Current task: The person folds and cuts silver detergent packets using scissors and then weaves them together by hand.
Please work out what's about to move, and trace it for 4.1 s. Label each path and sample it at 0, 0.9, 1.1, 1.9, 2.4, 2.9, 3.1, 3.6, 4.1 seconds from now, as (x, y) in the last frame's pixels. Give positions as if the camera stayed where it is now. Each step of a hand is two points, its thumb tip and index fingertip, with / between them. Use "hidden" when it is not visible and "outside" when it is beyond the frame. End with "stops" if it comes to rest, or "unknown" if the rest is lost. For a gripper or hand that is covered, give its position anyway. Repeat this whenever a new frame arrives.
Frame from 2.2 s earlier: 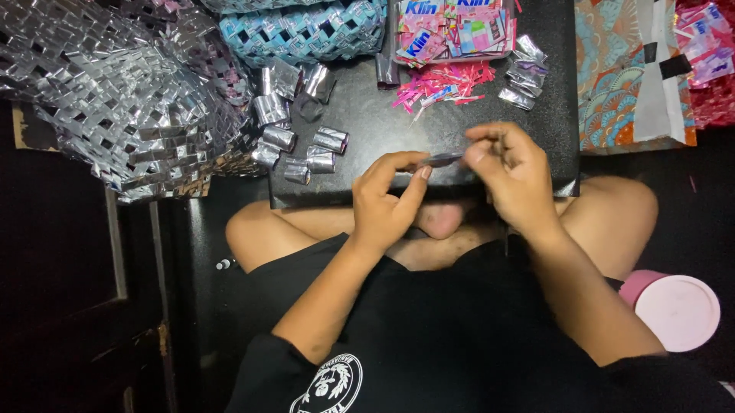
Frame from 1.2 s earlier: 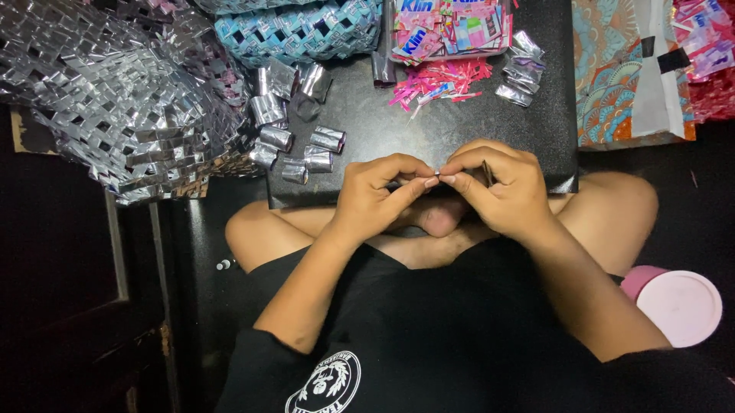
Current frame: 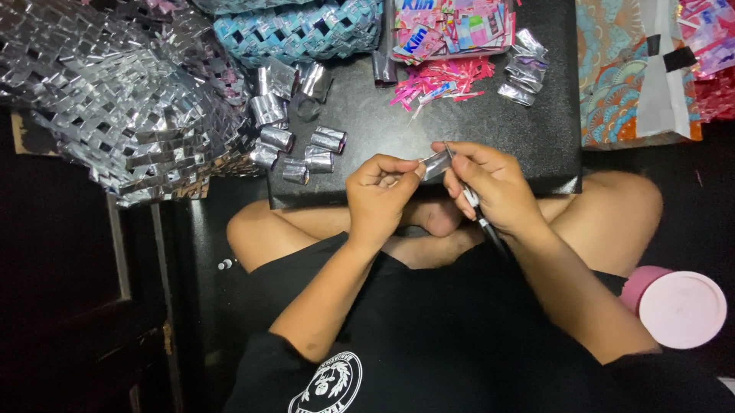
silver foil packet strip: (434, 165) (417, 160) (424, 166) (433, 176) (450, 199) (464, 268) (452, 245) (453, 222) (444, 220)
scissors with black and white handles: (473, 202) (487, 141) (497, 142) stops
left hand: (420, 171)/(413, 165) (404, 165)/(399, 152) (412, 169)/(409, 156) (429, 186)/(424, 174) (445, 206)/(432, 203) (450, 271)/(436, 271) (433, 242)/(426, 246) (430, 226)/(429, 226) (419, 223)/(422, 223)
right hand: (460, 157)/(440, 143) (461, 135)/(455, 107) (435, 168)/(432, 148) (446, 179)/(446, 177) (459, 200)/(468, 201) (474, 252)/(497, 267) (469, 240)/(478, 248) (468, 202)/(470, 215) (464, 230)/(464, 218)

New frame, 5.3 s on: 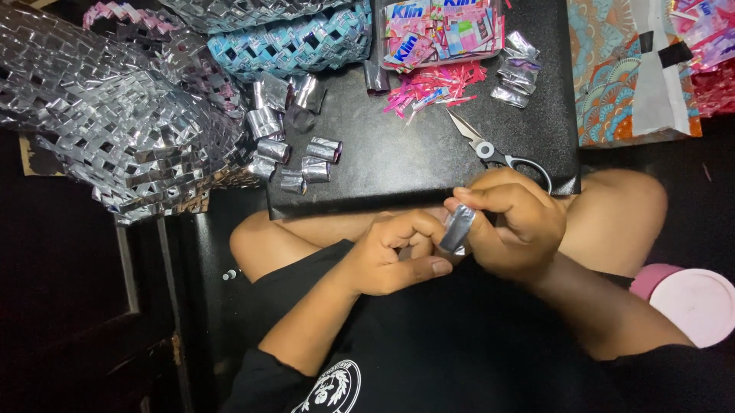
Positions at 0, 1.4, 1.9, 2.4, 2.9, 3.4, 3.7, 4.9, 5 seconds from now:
silver foil packet strip: (457, 228) (414, 171) (421, 179) (433, 247) (434, 233) (444, 222) (445, 221) (428, 200) (426, 202)
left hand: (445, 265)/(445, 252) (400, 176)/(401, 159) (415, 194)/(414, 167) (420, 263)/(413, 253) (441, 263)/(439, 254) (435, 239)/(432, 220) (437, 238)/(434, 220) (421, 220)/(416, 184) (424, 215)/(428, 191)
right hand: (449, 198)/(457, 193) (424, 186)/(421, 152) (429, 189)/(433, 170) (471, 256)/(463, 252) (445, 235)/(466, 248) (451, 226)/(465, 235) (453, 224)/(468, 237) (456, 206)/(456, 191) (448, 206)/(448, 192)

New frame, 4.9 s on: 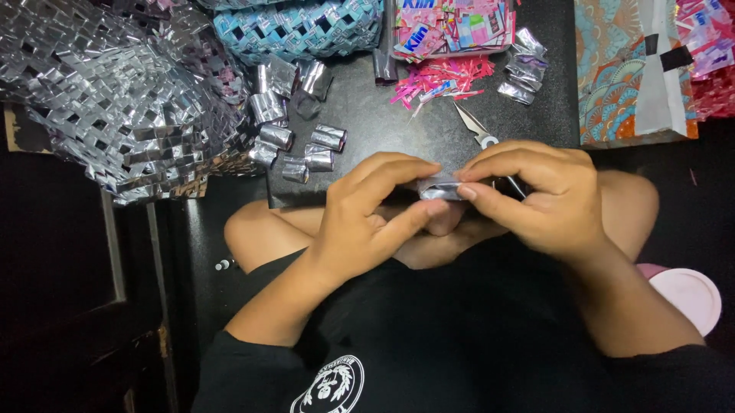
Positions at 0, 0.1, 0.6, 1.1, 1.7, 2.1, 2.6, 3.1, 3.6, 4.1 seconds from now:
silver foil packet strip: (440, 188) (437, 191) (439, 186) (434, 180) (441, 169) (444, 169) (438, 170) (430, 182) (438, 186) (440, 189)
left hand: (433, 208)/(430, 171) (436, 203)/(441, 179) (423, 195)/(414, 187) (418, 197)/(409, 180) (425, 191)/(409, 162) (423, 187)/(414, 168) (423, 179)/(420, 155) (432, 190)/(432, 168) (422, 188)/(426, 175) (429, 198)/(427, 186)
right hand: (466, 196)/(468, 181) (458, 196)/(459, 181) (451, 176)/(472, 178) (451, 190)/(457, 172) (457, 186)/(470, 153) (459, 182)/(465, 147) (441, 191)/(447, 156) (446, 180)/(441, 178) (440, 188)/(439, 181) (452, 186)/(453, 186)

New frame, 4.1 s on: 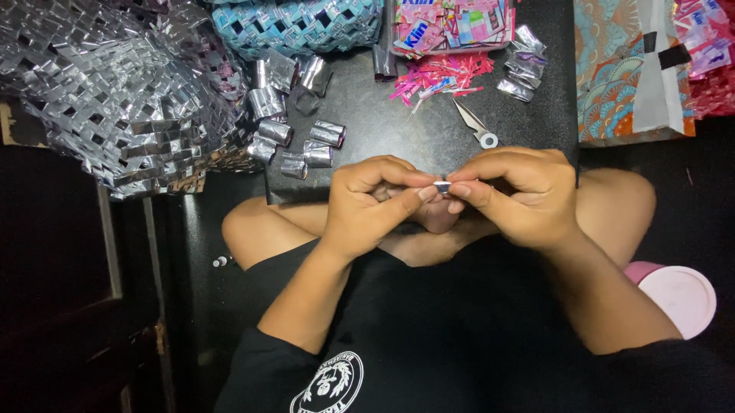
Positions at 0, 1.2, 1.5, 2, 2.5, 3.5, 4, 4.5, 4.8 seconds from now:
silver foil packet strip: (442, 187) (436, 168) (441, 166) (439, 172) (444, 176) (417, 152) (431, 159) (429, 162) (435, 169)
scissors with black and white handles: (493, 143) (493, 143) (493, 143) (493, 143) (493, 143) (478, 158) (461, 208) (475, 195) (485, 202)
left hand: (430, 196)/(428, 184) (447, 188)/(439, 154) (435, 181)/(430, 158) (433, 181)/(427, 151) (435, 190)/(429, 166) (410, 165)/(405, 158) (419, 169)/(412, 161) (423, 172)/(425, 197) (427, 179)/(428, 203)
right hand: (454, 185)/(455, 185) (455, 160)/(451, 151) (450, 174)/(449, 159) (444, 182)/(445, 166) (450, 181)/(450, 171) (466, 154)/(470, 118) (443, 175)/(415, 159) (461, 165)/(439, 138) (472, 169)/(447, 142)

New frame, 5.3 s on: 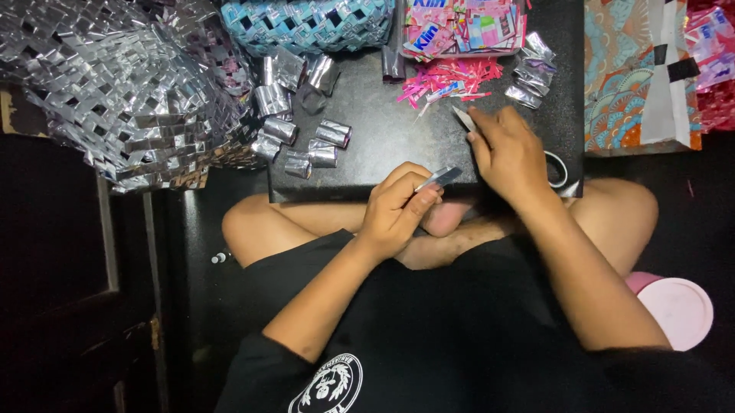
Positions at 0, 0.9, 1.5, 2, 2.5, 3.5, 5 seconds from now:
silver foil packet strip: (439, 179) (437, 171) (437, 168) (436, 169) (438, 175) (423, 185) (436, 187)
left hand: (434, 189)/(437, 203) (437, 182)/(431, 160) (432, 172)/(428, 163) (436, 187)/(424, 163) (429, 185)/(424, 166) (420, 190)/(423, 177) (424, 190)/(421, 188)
right hand: (469, 135)/(468, 114) (451, 180)/(454, 156) (446, 179)/(447, 143) (453, 170)/(461, 154) (442, 186)/(443, 173) (439, 194)/(437, 190) (452, 189)/(449, 192)

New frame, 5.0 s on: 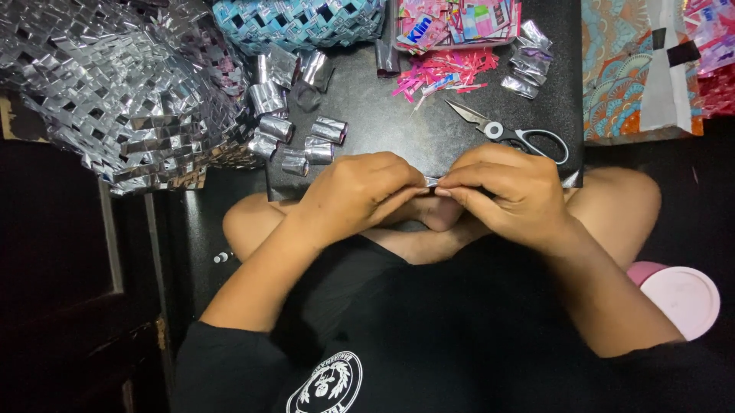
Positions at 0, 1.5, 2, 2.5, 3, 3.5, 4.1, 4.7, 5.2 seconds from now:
silver foil packet strip: (433, 182) (441, 194) (444, 186) (441, 201) (439, 188) (436, 176) (417, 153) (423, 162) (437, 106)
scissors with black and white handles: (501, 134) (501, 134) (501, 134) (501, 134) (501, 134) (501, 134) (491, 119) (455, 212) (518, 122)
left hand: (421, 186)/(418, 183) (437, 214)/(434, 195) (436, 194)/(432, 188) (425, 204)/(420, 207) (408, 197)/(412, 186) (421, 184)/(425, 173) (408, 166)/(404, 155) (413, 173)/(389, 194) (425, 118)/(420, 108)
right hand: (449, 185)/(446, 187) (461, 193)/(462, 196) (460, 192)/(462, 191) (452, 205)/(468, 210) (466, 184)/(465, 174) (447, 177)/(445, 173) (461, 109)/(472, 103) (442, 173)/(420, 152) (490, 107)/(485, 86)

